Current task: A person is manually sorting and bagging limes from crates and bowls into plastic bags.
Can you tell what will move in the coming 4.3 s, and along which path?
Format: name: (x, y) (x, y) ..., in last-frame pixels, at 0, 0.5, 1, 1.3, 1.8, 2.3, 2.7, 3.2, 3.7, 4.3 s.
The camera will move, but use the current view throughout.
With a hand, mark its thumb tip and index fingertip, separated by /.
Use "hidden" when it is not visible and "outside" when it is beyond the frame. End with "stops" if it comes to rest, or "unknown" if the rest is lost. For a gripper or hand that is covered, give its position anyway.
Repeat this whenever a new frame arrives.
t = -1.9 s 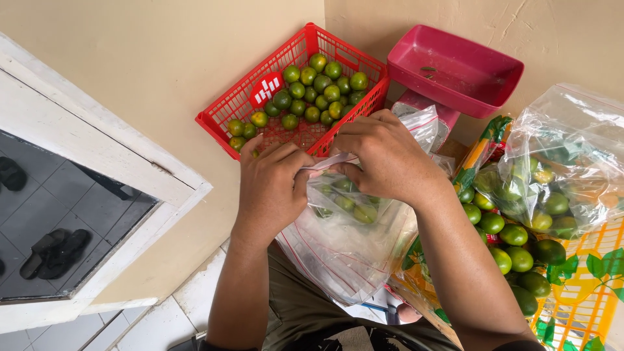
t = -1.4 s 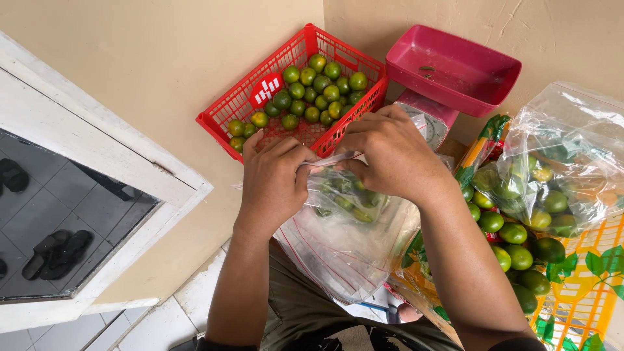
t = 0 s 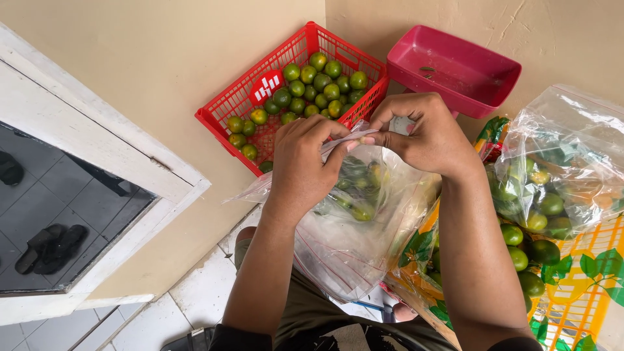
clear zip bag of limes: (355, 181) (358, 182) (355, 181) (355, 181) (356, 182) (356, 182) (354, 184) (349, 185) (347, 187) (343, 177)
left hand: (353, 142)/(349, 137) (353, 142)/(352, 140) (348, 151)/(341, 148) (348, 150)/(344, 144) (344, 153)/(343, 148) (338, 156)/(343, 154) (332, 159)/(334, 156) (333, 157)/(326, 161) (320, 161)/(320, 166) (274, 153)/(256, 144)
right hand: (362, 139)/(366, 134) (357, 145)/(360, 141) (357, 149)/(360, 145) (366, 138)/(368, 137) (374, 139)/(381, 137) (382, 153)/(366, 142) (386, 142)/(377, 141) (376, 142)/(360, 143) (369, 146)/(359, 154) (360, 137)/(363, 90)

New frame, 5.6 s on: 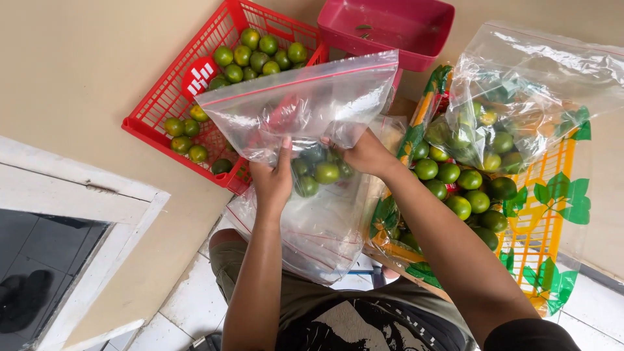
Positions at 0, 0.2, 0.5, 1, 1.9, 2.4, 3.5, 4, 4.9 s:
clear zip bag of limes: (310, 127) (325, 104) (467, 95) (536, 125) (514, 144) (512, 140) (526, 154) (524, 157) (532, 125)
left hand: (293, 142)/(281, 132) (302, 110)/(290, 98) (448, 73)/(441, 75) (549, 93)/(501, 130) (464, 194)/(473, 152) (424, 154)/(438, 134) (445, 191)/(444, 134) (466, 176)/(445, 146) (493, 102)/(489, 111)
right hand: (328, 145)/(323, 139) (344, 119)/(344, 110) (487, 92)/(495, 111) (556, 119)/(552, 141) (516, 156)/(545, 137) (434, 191)/(452, 137) (464, 203)/(489, 147) (574, 166)/outside (580, 144)/(577, 148)

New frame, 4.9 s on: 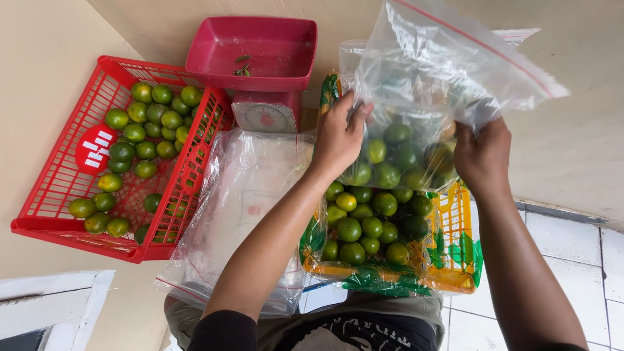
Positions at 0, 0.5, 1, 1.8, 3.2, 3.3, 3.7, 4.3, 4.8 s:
clear zip bag of limes: (414, 112) (395, 94) (397, 96) (396, 98) (397, 101) (396, 102) (395, 105) (394, 104) (386, 122)
left hand: (367, 104)/(370, 111) (385, 93)/(364, 58) (383, 88)/(360, 57) (353, 145)/(341, 127) (341, 175)/(368, 135) (340, 177)/(370, 132) (340, 170)/(370, 129) (355, 156)/(367, 123) (367, 147)/(365, 122)
right hand: (462, 116)/(463, 120) (414, 60)/(432, 77) (446, 93)/(476, 88) (373, 180)/(374, 168) (356, 186)/(361, 155) (354, 184)/(360, 159) (385, 205)/(361, 182) (424, 169)/(412, 142) (407, 166)/(397, 141)

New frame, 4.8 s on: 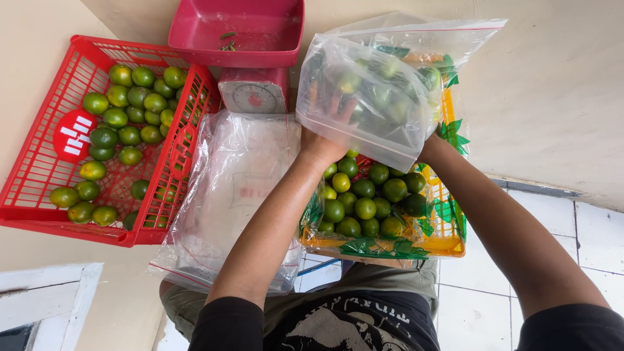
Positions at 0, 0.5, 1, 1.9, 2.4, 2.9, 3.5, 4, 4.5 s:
clear zip bag of limes: (375, 98) (381, 87) (403, 80) (390, 85) (385, 113) stops
left hand: (357, 122)/(355, 97) (373, 116)/(370, 98) (389, 100)/(404, 60) (379, 121)/(397, 77) (355, 152)/(352, 135) (336, 161)/(337, 147) (338, 162)/(335, 151) (343, 159)/(339, 148) (355, 162)/(350, 150)
right hand: (396, 145)/(386, 121) (400, 153)/(389, 135) (410, 167)/(386, 148) (385, 168)/(368, 152) (377, 155)/(372, 150) (373, 151)/(371, 147) (372, 142)/(373, 141) (373, 144)/(373, 140) (397, 163)/(396, 156)

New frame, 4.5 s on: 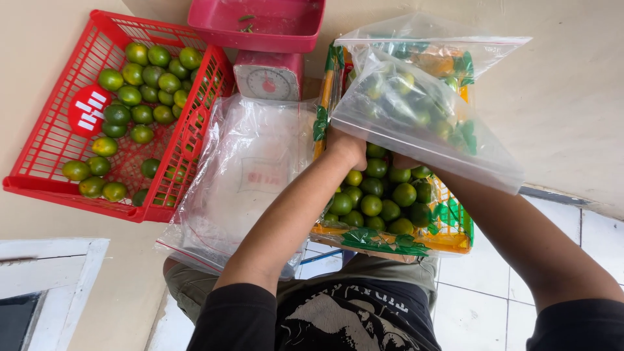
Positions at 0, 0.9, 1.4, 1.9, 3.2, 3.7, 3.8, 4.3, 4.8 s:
clear zip bag of limes: (408, 112) (410, 82) (409, 65) (413, 68) (402, 75) (396, 87) (397, 92) (394, 103) (404, 85)
left hand: (366, 158)/(361, 146) (402, 112)/(394, 64) (399, 133)/(409, 65) (389, 96)/(404, 52) (389, 115)/(403, 69) (374, 117)/(404, 79) (364, 105)/(405, 80) (375, 118)/(404, 85) (358, 142)/(371, 85)
right hand: (407, 162)/(406, 155) (395, 131)/(391, 123) (418, 100)/(406, 75) (411, 163)/(398, 134) (361, 134)/(374, 131) (352, 164)/(357, 129) (356, 169)/(363, 144) (359, 177)/(360, 174) (382, 79)/(400, 20)

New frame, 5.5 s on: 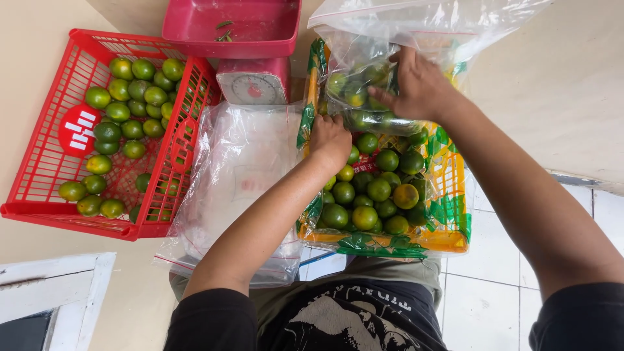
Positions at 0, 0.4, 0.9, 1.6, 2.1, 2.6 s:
clear zip bag of limes: (388, 78) (391, 106) stops
left hand: (339, 148)/(338, 140) (340, 136)/(338, 128) (358, 133)/(357, 115) (362, 163)/(374, 144) (361, 174)/(378, 145) (378, 175)/(379, 142)
right hand: (366, 92)/(394, 48) (423, 165)/(426, 167) (419, 161)/(404, 150) (403, 160)/(385, 143) (384, 178)/(390, 153) (394, 180)/(392, 145)

